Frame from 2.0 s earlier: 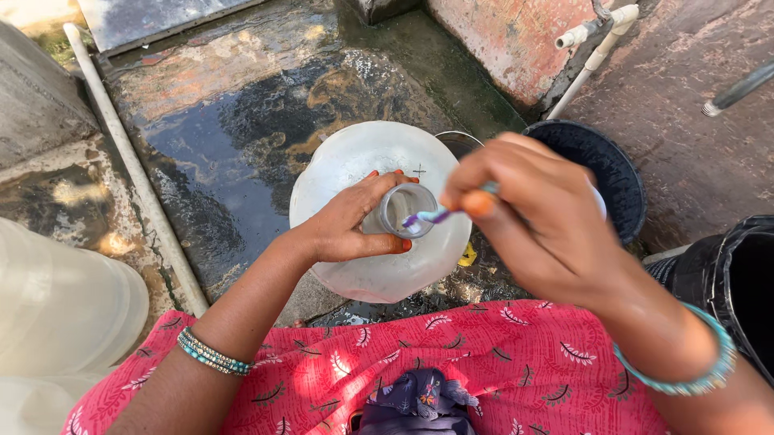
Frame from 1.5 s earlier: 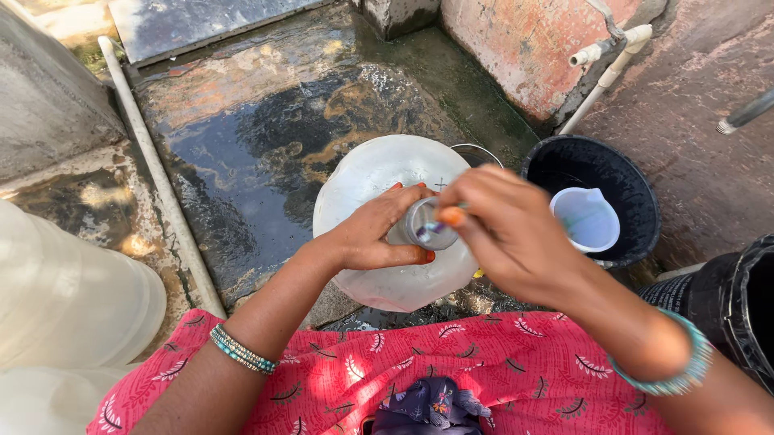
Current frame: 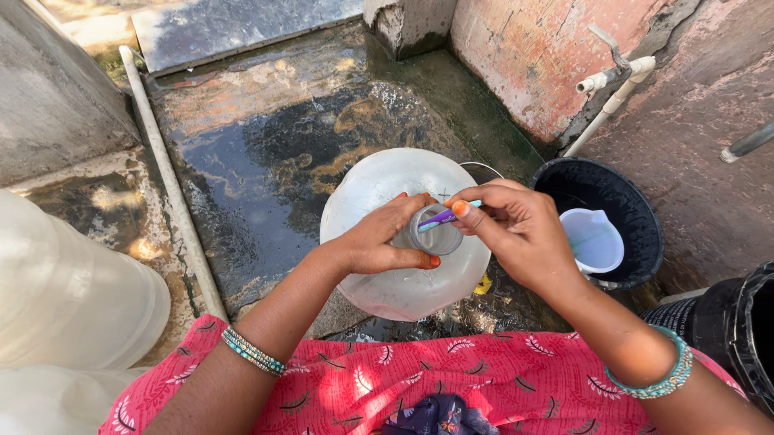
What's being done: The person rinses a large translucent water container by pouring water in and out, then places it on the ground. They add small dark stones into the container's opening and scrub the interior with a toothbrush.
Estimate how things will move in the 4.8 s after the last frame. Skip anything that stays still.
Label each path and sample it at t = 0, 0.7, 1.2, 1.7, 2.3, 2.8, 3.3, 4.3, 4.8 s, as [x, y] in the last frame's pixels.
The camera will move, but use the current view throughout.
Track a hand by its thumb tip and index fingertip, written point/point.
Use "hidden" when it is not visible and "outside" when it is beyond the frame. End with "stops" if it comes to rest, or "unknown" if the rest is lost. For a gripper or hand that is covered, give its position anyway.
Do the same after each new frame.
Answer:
purple and teal toothbrush: [438, 219] [436, 221] [435, 223] [429, 236] [463, 233] [478, 253] [481, 254] [442, 230] [446, 220]
left hand: [436, 269]/[440, 212] [441, 295]/[459, 247] [439, 265]/[432, 205] [430, 278]/[445, 216] [414, 193]/[435, 209] [419, 196]/[443, 226] [423, 198]/[445, 229] [428, 202]/[448, 220] [415, 210]/[438, 234]
right hand: [463, 209]/[454, 201] [441, 260]/[446, 245] [452, 197]/[440, 205] [439, 227]/[435, 221] [491, 224]/[485, 219] [513, 244]/[505, 239] [515, 240]/[509, 239] [456, 212]/[452, 211] [438, 238]/[442, 224]

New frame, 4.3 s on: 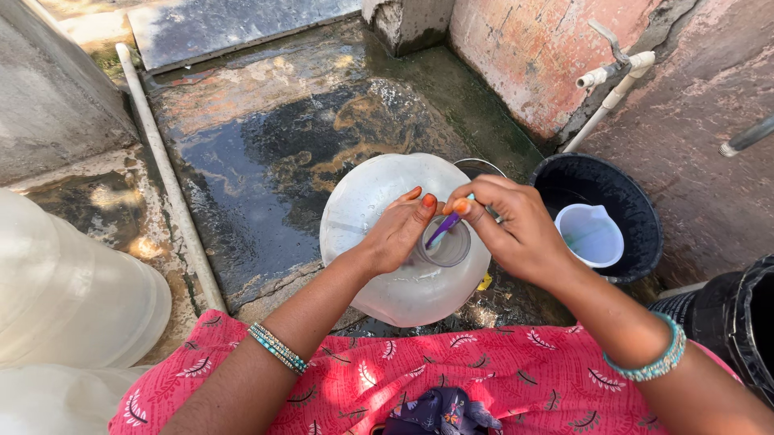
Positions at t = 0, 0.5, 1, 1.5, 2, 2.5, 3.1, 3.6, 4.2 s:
purple and teal toothbrush: [443, 227] [446, 217] [449, 207] [449, 185] [444, 179] [454, 185] [442, 191] [445, 210] [524, 220]
large translucent water container: [405, 239] [405, 236] [409, 233] [393, 232] [391, 226] [386, 233] [393, 243] [403, 232] [413, 231]
left hand: [428, 199]/[447, 218] [415, 207]/[437, 232] [459, 214]/[457, 199] [454, 197]/[445, 202] [449, 194]/[445, 195] [454, 199]/[449, 199] [450, 203]/[452, 196] [454, 227]/[464, 201] [455, 258]/[462, 217]
right hand: [457, 209]/[452, 208] [438, 234]/[442, 221] [456, 191]/[453, 190] [615, 82]/[548, 48] [578, 139]/[531, 110] [624, 162]/[566, 122] [449, 163]/[438, 162] [455, 194]/[451, 194] [561, 189]/[544, 195]

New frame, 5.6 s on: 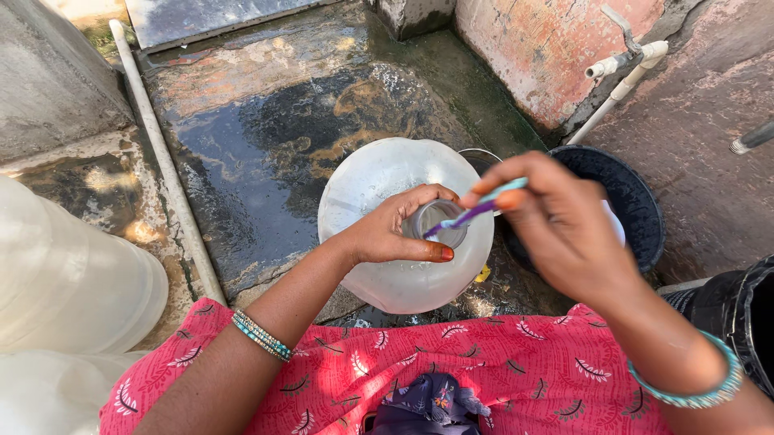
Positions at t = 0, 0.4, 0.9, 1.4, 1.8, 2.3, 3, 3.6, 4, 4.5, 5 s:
purple and teal toothbrush: [472, 213] [435, 226] [442, 229] [463, 227] [437, 239] [469, 214] [501, 235] [488, 228] [469, 224] [452, 220] [450, 231]
left hand: [446, 259]/[459, 214] [445, 260]/[454, 219] [443, 268]/[460, 223] [446, 253]/[438, 190] [427, 267]/[445, 210] [443, 262]/[452, 221] [422, 188]/[440, 213] [427, 198]/[445, 221] [431, 214]/[449, 216] [429, 194]/[450, 212] [426, 208]/[444, 213]
right hand: [502, 196]/[484, 184] [447, 218]/[443, 213] [454, 226]/[451, 221] [482, 229]/[476, 224] [450, 230]/[445, 226] [487, 193]/[475, 192] [537, 208]/[523, 207] [525, 193]/[509, 199] [432, 248]/[437, 232] [475, 195]/[464, 204] [461, 223]/[457, 219]

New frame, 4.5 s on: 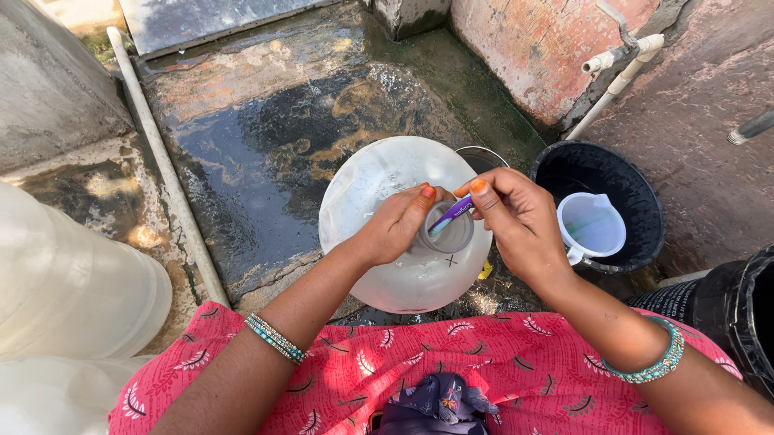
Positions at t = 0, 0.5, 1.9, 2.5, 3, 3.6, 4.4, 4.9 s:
purple and teal toothbrush: [451, 215] [450, 225] [485, 243] [505, 245] [468, 244] [437, 225] [449, 217] [447, 220]
left hand: [428, 190]/[449, 206] [425, 203]/[443, 208] [430, 205]/[441, 218] [428, 202]/[443, 218] [429, 207]/[445, 217] [444, 250]/[434, 187] [445, 266]/[449, 202] [450, 251]/[454, 198]
right hand: [473, 189]/[463, 198] [460, 217]/[456, 214] [509, 232]/[503, 232] [521, 246]/[512, 241] [485, 240]/[483, 241] [443, 211]/[438, 208] [456, 191]/[452, 196] [460, 197]/[454, 198]

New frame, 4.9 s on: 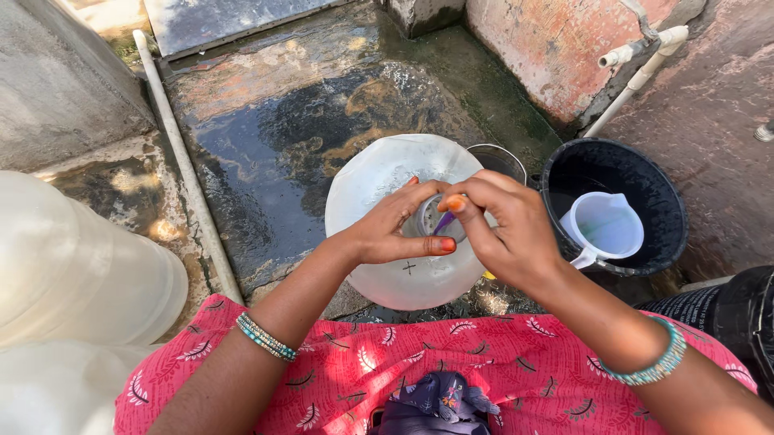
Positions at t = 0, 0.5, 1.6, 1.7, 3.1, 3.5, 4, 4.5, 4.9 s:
purple and teal toothbrush: [445, 220] [448, 208] [475, 227] [444, 212] [491, 238] [439, 223] [447, 225] [447, 226] [454, 216]
left hand: [451, 251]/[457, 198] [449, 259]/[458, 200] [433, 210]/[451, 201] [429, 205]/[448, 201] [438, 212]/[449, 200] [439, 214]/[452, 205] [436, 213]/[453, 202] [440, 234]/[446, 194] [452, 253]/[455, 209]
right hand: [458, 197]/[453, 198] [463, 179]/[458, 187] [505, 207]/[494, 203] [464, 194]/[459, 190] [514, 243]/[508, 233] [459, 209]/[455, 203] [464, 214]/[456, 210] [463, 219]/[455, 210] [464, 204]/[459, 198]

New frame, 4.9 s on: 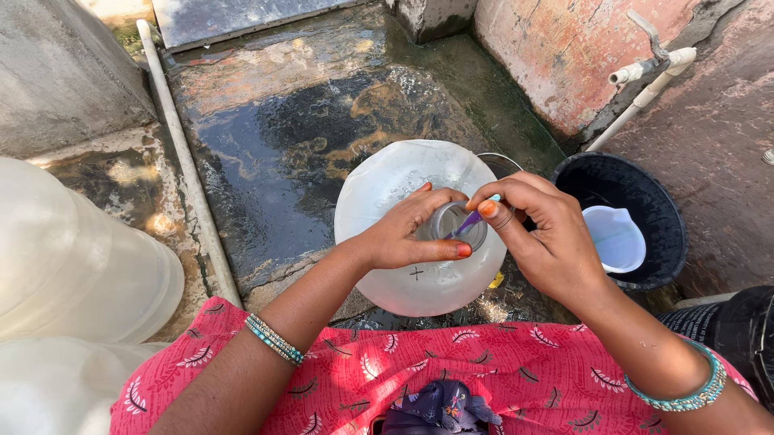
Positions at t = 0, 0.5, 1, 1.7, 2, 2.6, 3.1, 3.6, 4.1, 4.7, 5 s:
purple and teal toothbrush: [472, 219] [467, 215] [465, 214] [463, 214] [471, 221] [458, 251] [467, 225] [491, 231] [497, 238] [493, 219] [493, 208]
left hand: [465, 256]/[469, 212] [464, 258]/[468, 217] [467, 276]/[479, 226] [462, 257]/[463, 222] [461, 262]/[465, 222] [467, 287]/[478, 245] [468, 261]/[470, 223] [461, 251]/[464, 215] [455, 245]/[458, 207] [454, 246]/[456, 206] [451, 243]/[455, 193]
right hand: [483, 207]/[477, 201] [494, 204]/[480, 198] [464, 253]/[456, 241] [497, 204]/[477, 203] [497, 201]/[479, 208] [475, 248]/[468, 239] [481, 201]/[471, 206] [533, 214]/[515, 214] [552, 228]/[533, 221] [538, 198]/[522, 200] [534, 186]/[516, 189]

